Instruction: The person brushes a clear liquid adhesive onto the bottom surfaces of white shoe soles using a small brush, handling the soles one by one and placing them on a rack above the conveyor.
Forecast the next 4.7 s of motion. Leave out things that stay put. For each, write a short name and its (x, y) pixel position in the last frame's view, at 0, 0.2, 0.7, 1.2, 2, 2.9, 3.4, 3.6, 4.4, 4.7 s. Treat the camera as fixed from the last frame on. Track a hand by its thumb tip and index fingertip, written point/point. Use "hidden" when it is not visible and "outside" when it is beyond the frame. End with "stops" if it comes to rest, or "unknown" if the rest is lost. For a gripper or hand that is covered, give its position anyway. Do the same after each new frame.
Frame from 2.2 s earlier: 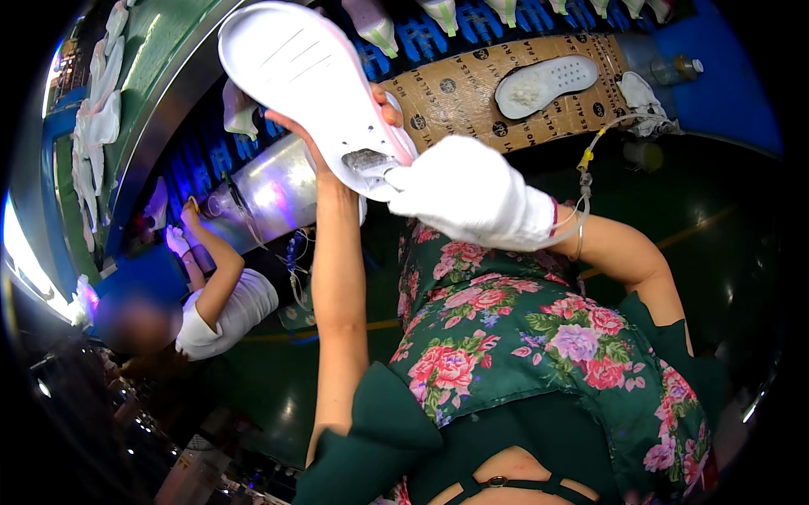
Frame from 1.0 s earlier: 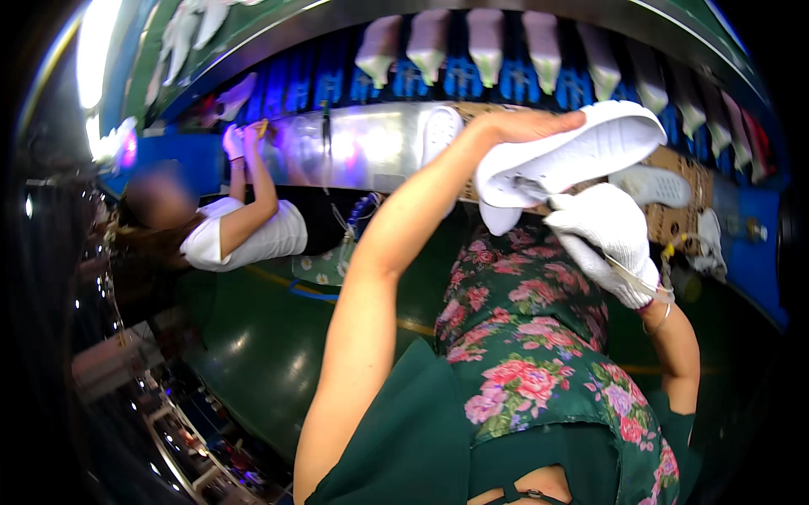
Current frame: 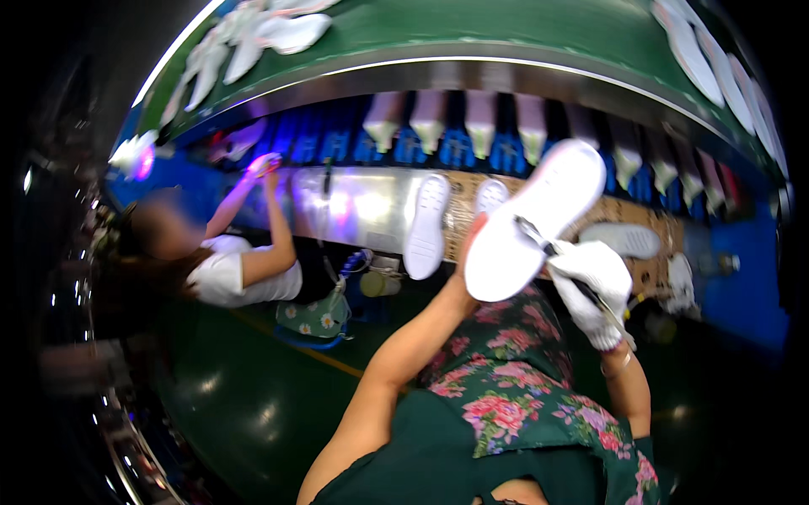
small glue brush with feed tube: (549, 247) (548, 245) (560, 192) (537, 209) (521, 224) (519, 247) (537, 244) (516, 283) (522, 267) (560, 238)
white shoe sole: (536, 220) (521, 213) (530, 225) (531, 194) (522, 180) (524, 164) (553, 163) (561, 165) (579, 167) (564, 175)
left hand: (474, 211)/(523, 204) (462, 225)/(523, 202) (485, 231)/(540, 210) (497, 222)/(545, 205) (480, 191)/(539, 174) (456, 171)/(549, 167) (472, 151)/(559, 153) (472, 138)/(567, 162) (498, 142)/(568, 166) (501, 156)/(561, 179)
right hand: (559, 269)/(560, 262) (557, 272)/(560, 258) (547, 242)/(550, 215) (530, 245)/(549, 214) (535, 257)/(551, 221) (524, 281)/(521, 267) (539, 275)/(538, 260) (528, 302)/(527, 292) (534, 283)/(537, 275) (568, 261)/(572, 249)

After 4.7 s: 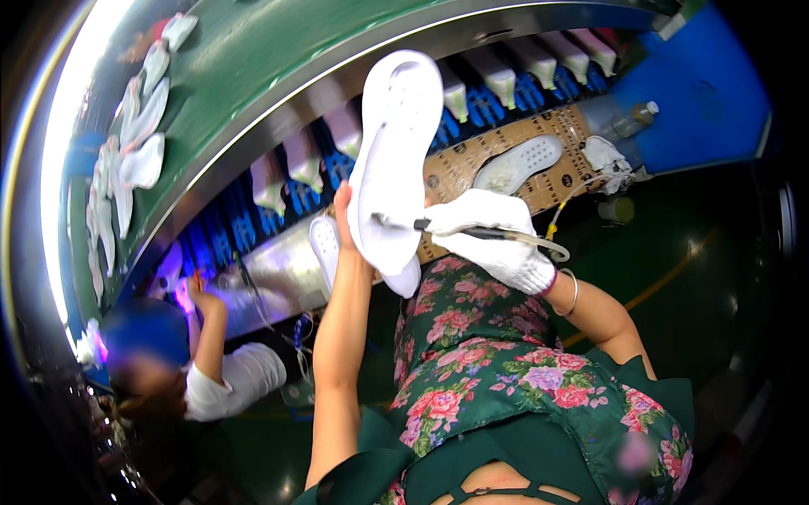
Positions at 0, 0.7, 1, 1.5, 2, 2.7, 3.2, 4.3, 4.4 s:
small glue brush with feed tube: (422, 223) (528, 200) (496, 214) (469, 220) (465, 186) (371, 236) (354, 199) (350, 237) (347, 237)
white shoe sole: (394, 162) outside outside stops
white shoe sole: (142, 162) (142, 162) (142, 162) (172, 197) (211, 235) (395, 275) (373, 258) (335, 238) (332, 236)
left hand: (335, 180)/(410, 158) (317, 32)/outside outside (221, 79)/(218, 84) (171, 302)/(158, 292) (346, 262)/(419, 246) (327, 261)/(381, 219) (296, 251)/(340, 202) (294, 252)/(340, 201)
right hand: (443, 239)/(440, 227) (538, 211)/(538, 196) (507, 221)/(507, 210) (481, 219)/(480, 209) (477, 186)/(472, 175) (397, 238)/(387, 225) (389, 236)/(371, 220) (381, 270)/(362, 262) (381, 266)/(360, 257)

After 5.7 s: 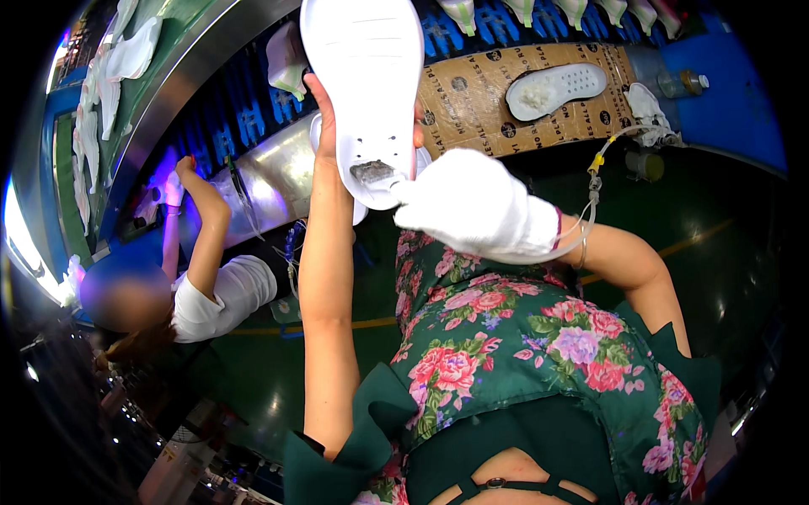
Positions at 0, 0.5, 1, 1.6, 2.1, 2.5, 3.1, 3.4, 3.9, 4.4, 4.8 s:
small glue brush with feed tube: (402, 187) (397, 214) (438, 173) (448, 142) (413, 120) (373, 71) (370, 110) (359, 132) (391, 116) (398, 166) (409, 147)
white shoe sole: (369, 91) (432, 121) (419, 112) (430, 124) (372, 111) (388, 105) (366, 92) (358, 85) (351, 73) (344, 73) (359, 53)
left hand: (292, 83)/(410, 69) (401, 69)/(435, 93) (387, 64)/(435, 75) (366, 124)/(416, 95) (330, 152)/(389, 85) (372, 150)/(421, 95) (360, 133)/(419, 82) (328, 138)/(389, 73) (319, 119)/(390, 58) (300, 118)/(398, 55) (285, 98)/(394, 37)
right hand: (421, 219)/(405, 213) (424, 231)/(409, 232) (457, 177)/(450, 163) (467, 157)/(462, 147) (449, 159)/(433, 139) (407, 137)/(383, 107) (386, 128)/(389, 92) (405, 132)/(400, 93) (422, 156)/(397, 140) (432, 181)/(418, 164) (438, 179)/(421, 168)

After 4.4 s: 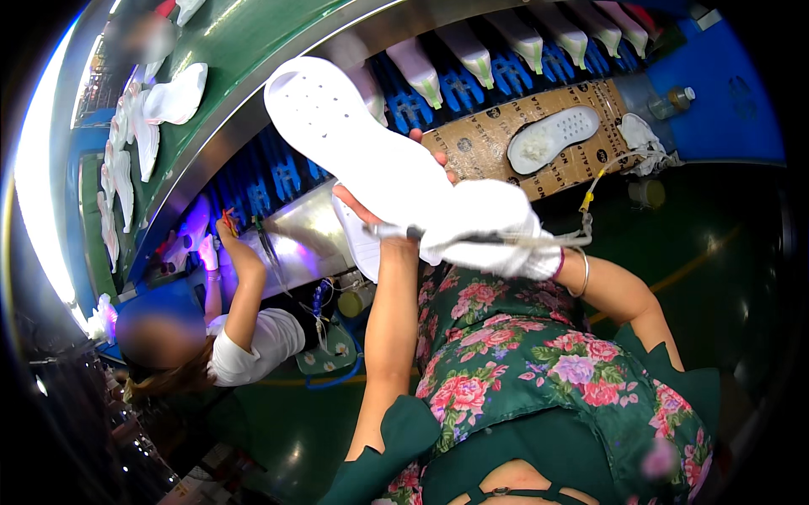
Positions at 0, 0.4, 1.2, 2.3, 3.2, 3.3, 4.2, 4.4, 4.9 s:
small glue brush with feed tube: (415, 234) (422, 216) (426, 227) (455, 166) outside (634, 29) (561, 178) (526, 173) (482, 152)
white shoe sole: (364, 151) (376, 135) (436, 121) (429, 142) (507, 162) (497, 154) outside stops
white shoe sole: (176, 96) (176, 96) (176, 96) (176, 96) (176, 96) (176, 96) (176, 96) (181, 90) (228, 284)
left hand: (329, 190)/(408, 131) (316, 174)/(404, 117) (336, 139)/(431, 109) (362, 159)/(419, 136) (427, 154)/(519, 156) (410, 156)/(513, 151) outside (218, 92)/(198, 97) (179, 355)/(172, 329)
right hand: (443, 244)/(431, 232) (449, 242)/(434, 234) (450, 260)/(429, 253) (473, 194)/(464, 184) (620, 18)/outside (659, 56)/(656, 34) (572, 184)/(574, 173) (540, 176)/(540, 165) (502, 157)/(495, 139)

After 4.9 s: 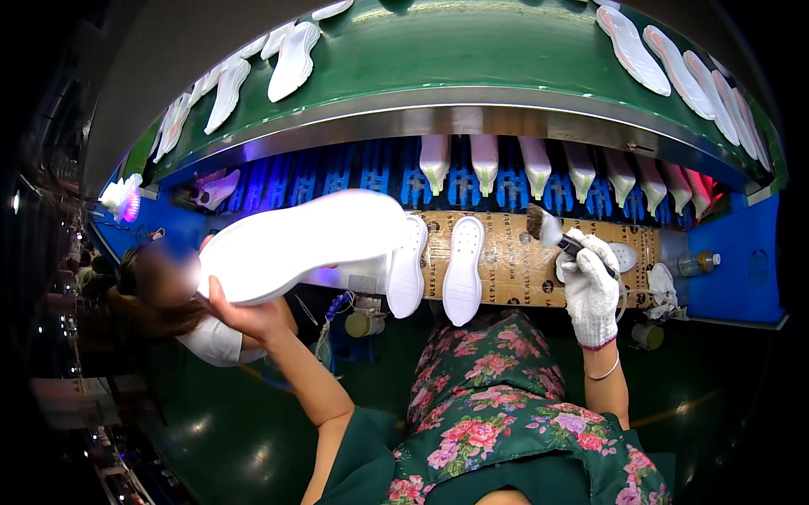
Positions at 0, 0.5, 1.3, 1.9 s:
small glue brush with feed tube: (570, 246) (483, 265) (483, 231) (472, 259)
white shoe sole: (301, 242) (475, 310) (478, 276) (437, 263)
left hand: (212, 275)/(216, 246) (445, 271)/(488, 273) (435, 265)/(487, 246) (393, 255)/(438, 227)
right hand: (582, 255)/(582, 242) (500, 279)/(500, 265) (495, 273)/(482, 252) (485, 296)/(480, 277)

